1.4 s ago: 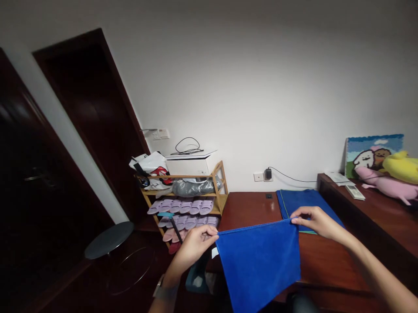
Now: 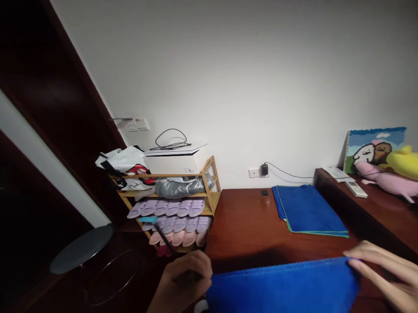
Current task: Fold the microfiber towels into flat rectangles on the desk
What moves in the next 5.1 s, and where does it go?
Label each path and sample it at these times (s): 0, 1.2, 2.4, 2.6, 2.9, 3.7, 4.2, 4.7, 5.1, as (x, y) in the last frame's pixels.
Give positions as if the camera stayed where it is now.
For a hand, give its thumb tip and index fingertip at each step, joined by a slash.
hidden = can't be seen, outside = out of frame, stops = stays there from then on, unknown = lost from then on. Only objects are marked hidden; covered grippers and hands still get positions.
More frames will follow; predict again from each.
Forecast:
bright blue microfiber towel: (281, 294) (256, 246) (258, 246) (256, 248) (256, 249) (256, 249) (255, 247) stops
left hand: (209, 276)/(205, 280) (236, 248)/(233, 240) (241, 221)/(238, 214) (234, 223)/(231, 215) (237, 224)/(236, 215) (231, 227)/(229, 218) (233, 226)/(233, 218) (256, 242)/(252, 230) (230, 244)/(226, 232)

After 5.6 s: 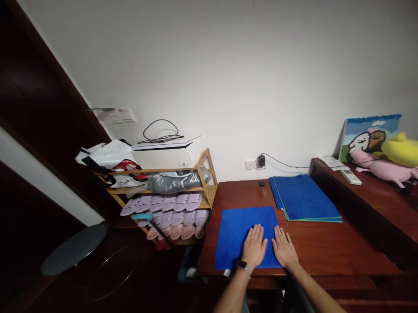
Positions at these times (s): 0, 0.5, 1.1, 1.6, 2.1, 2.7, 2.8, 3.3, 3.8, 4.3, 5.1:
left hand: (263, 240)/(261, 227) (229, 247)/(225, 234) (244, 247)/(242, 232) (244, 253)/(241, 238) (228, 258)/(225, 241) (247, 237)/(246, 222) (262, 225)/(261, 213) (227, 221)/(223, 213) (229, 220)/(226, 211) (247, 229)/(245, 219) (236, 234)/(234, 222)
right hand: (273, 240)/(274, 228) (273, 240)/(276, 228) (275, 251)/(277, 237) (276, 252)/(278, 238) (273, 238)/(275, 227) (267, 217)/(269, 209) (267, 218)/(269, 209) (267, 216)/(270, 208) (270, 227)/(272, 218) (271, 227)/(273, 218) (274, 240)/(275, 229)

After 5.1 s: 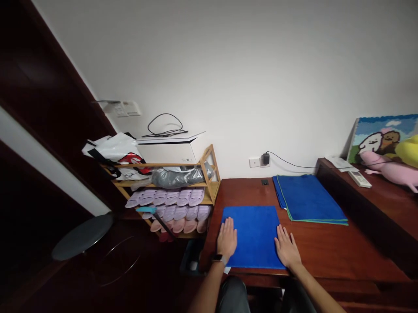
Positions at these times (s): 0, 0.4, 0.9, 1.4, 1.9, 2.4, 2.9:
bright blue microfiber towel: (253, 236) (251, 236) (251, 235) (256, 244) (266, 254) (327, 286) (313, 164)
left hand: (238, 230)/(236, 218) (261, 239)/(259, 226) (223, 245)/(223, 233) (218, 277)/(224, 264) (221, 275)/(229, 269) (267, 221)/(261, 218) (281, 163)/(280, 162)
right hand: (276, 238)/(278, 227) (277, 239)/(277, 228) (278, 250)/(276, 236) (299, 282)/(288, 276) (323, 284)/(308, 275) (376, 233)/(362, 229) (352, 160)/(347, 158)

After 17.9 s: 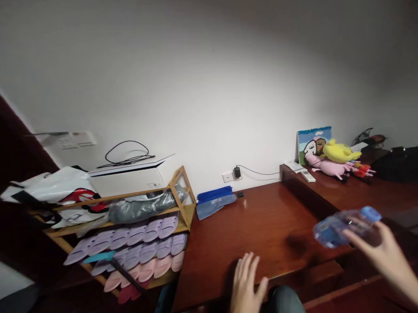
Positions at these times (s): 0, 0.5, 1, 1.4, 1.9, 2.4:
gray-blue towel with white lettering: (215, 205) (215, 205) (215, 205) (215, 208) (211, 214) (204, 225)
left hand: (260, 280)/(257, 258) (202, 251)/(201, 247) (201, 253)/(201, 248) (200, 256)/(201, 248) (200, 257)/(201, 249) (202, 255)/(196, 242)

